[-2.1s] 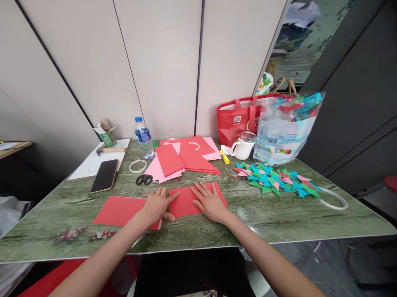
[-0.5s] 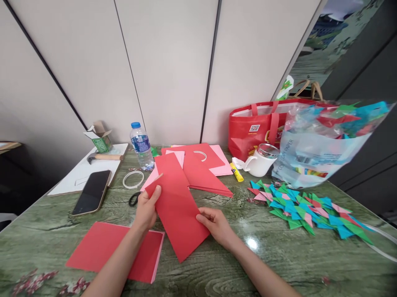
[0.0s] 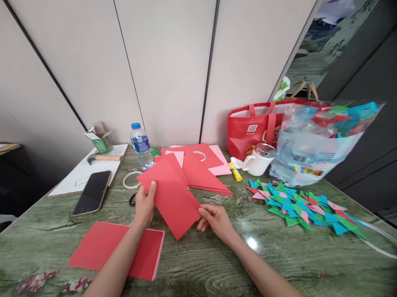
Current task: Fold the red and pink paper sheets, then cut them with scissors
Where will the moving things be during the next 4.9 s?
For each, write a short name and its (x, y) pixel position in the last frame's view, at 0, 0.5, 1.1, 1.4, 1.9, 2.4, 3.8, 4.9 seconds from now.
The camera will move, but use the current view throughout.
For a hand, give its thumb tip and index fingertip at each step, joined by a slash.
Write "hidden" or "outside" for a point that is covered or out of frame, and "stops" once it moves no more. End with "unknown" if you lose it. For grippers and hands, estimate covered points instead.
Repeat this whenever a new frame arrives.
red paper sheet: (171, 196) (170, 178) (169, 174) (170, 177) (170, 171) stops
red paper sheet: (202, 176) (202, 176) (200, 173) (205, 165) (189, 171) (187, 192) (193, 201) (193, 191)
left hand: (156, 182)/(157, 177) (169, 192)/(165, 178) (173, 199)/(178, 191) (177, 198)/(177, 186) (165, 191)/(164, 178) (165, 187)/(162, 176) (174, 209)/(176, 199) (153, 199)/(177, 189)
right hand: (198, 209)/(194, 212) (187, 183)/(186, 182) (212, 186)/(212, 177) (220, 180)/(221, 172) (212, 191)/(209, 182) (216, 191)/(208, 188) (217, 199)/(211, 194) (221, 192)/(222, 187)

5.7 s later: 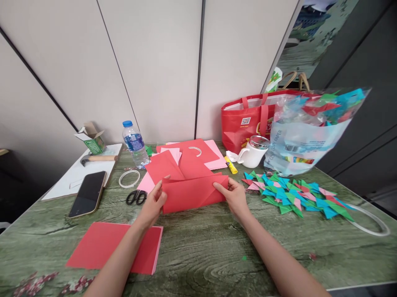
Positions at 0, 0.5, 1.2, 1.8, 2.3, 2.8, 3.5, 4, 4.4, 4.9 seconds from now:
left hand: (169, 192)/(170, 177) (173, 193)/(171, 183) (166, 188)/(165, 191) (166, 188)/(167, 185) (165, 187)/(162, 178) (165, 188)/(162, 181) stops
right hand: (215, 184)/(216, 179) (212, 188)/(216, 176) (208, 192)/(210, 184) (209, 193)/(212, 183) (208, 193)/(211, 183) (208, 193)/(212, 183) (213, 187)/(210, 185) (214, 186)/(213, 182) (216, 183)/(213, 181) (216, 182)/(214, 182)

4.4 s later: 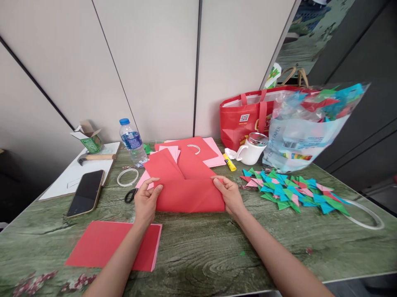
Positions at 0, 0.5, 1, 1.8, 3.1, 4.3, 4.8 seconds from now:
red paper sheet: (189, 196) (190, 196) (191, 196) (192, 200) (196, 220) (193, 220) (192, 222)
left hand: (162, 186)/(158, 180) (164, 187)/(160, 180) (163, 187)/(160, 181) (167, 188)/(161, 187) (174, 211)/(176, 216) (193, 225)/(187, 216) (201, 244)/(189, 215)
right hand: (214, 181)/(212, 179) (214, 180)/(212, 179) (214, 181)/(212, 180) (214, 180)/(212, 182) (213, 201)/(210, 203) (199, 211)/(198, 211) (196, 238)/(197, 234)

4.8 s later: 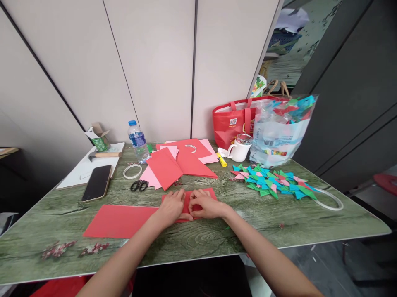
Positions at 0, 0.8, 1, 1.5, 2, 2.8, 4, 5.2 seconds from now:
red paper sheet: (188, 205) (191, 206) (191, 206) (191, 206) (190, 206) (190, 208) (190, 204) (152, 162)
left hand: (195, 221)/(185, 201) (195, 222)/(187, 197) (194, 222)/(187, 196) (194, 223)/(187, 197) (198, 221)/(186, 200) (187, 224)/(189, 198) (172, 218)/(177, 214) (167, 176)/(168, 168)
right hand: (191, 217)/(192, 215) (200, 216)/(202, 218) (209, 214)/(212, 219) (222, 212)/(225, 217) (194, 194)/(196, 195) (195, 195)/(196, 195) (197, 190)/(196, 192) (215, 166)/(214, 165)

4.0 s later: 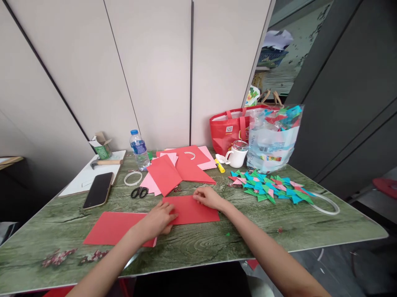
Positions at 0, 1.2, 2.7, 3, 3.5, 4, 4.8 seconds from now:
red paper sheet: (189, 210) (153, 168) stops
red paper sheet: (191, 171) (193, 162) (184, 194) (184, 198) (181, 176) (188, 182) (185, 186)
left hand: (172, 224)/(176, 220) (167, 182)/(168, 174) (171, 192)/(173, 186) (169, 195)/(172, 187) (163, 190)/(168, 185) (164, 180)/(172, 175) (171, 181)/(167, 173)
right hand: (196, 196)/(196, 198) (214, 172)/(213, 171) (200, 186)/(196, 184) (202, 190)/(198, 182) (203, 191)/(201, 173) (205, 178)/(207, 175) (203, 181)/(205, 172)

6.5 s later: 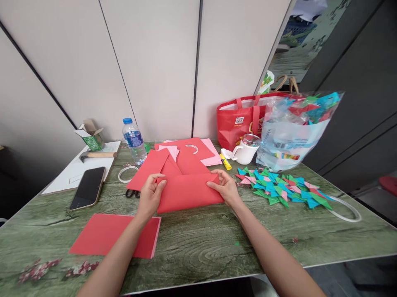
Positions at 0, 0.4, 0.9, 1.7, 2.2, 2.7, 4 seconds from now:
red paper sheet: (189, 191) (189, 191) (190, 190) (190, 190) (191, 192) (196, 213) (194, 219)
left hand: (167, 180)/(165, 179) (166, 181)/(165, 179) (165, 181)/(162, 179) (164, 181)/(162, 179) (168, 182)/(167, 178) (170, 202)/(173, 199) (180, 214)/(176, 219)
right hand: (208, 183)/(212, 173) (209, 184)/(212, 173) (213, 178)/(215, 169) (216, 175)/(216, 172) (216, 176)/(215, 175) (215, 194)/(217, 197) (205, 203)/(207, 203)

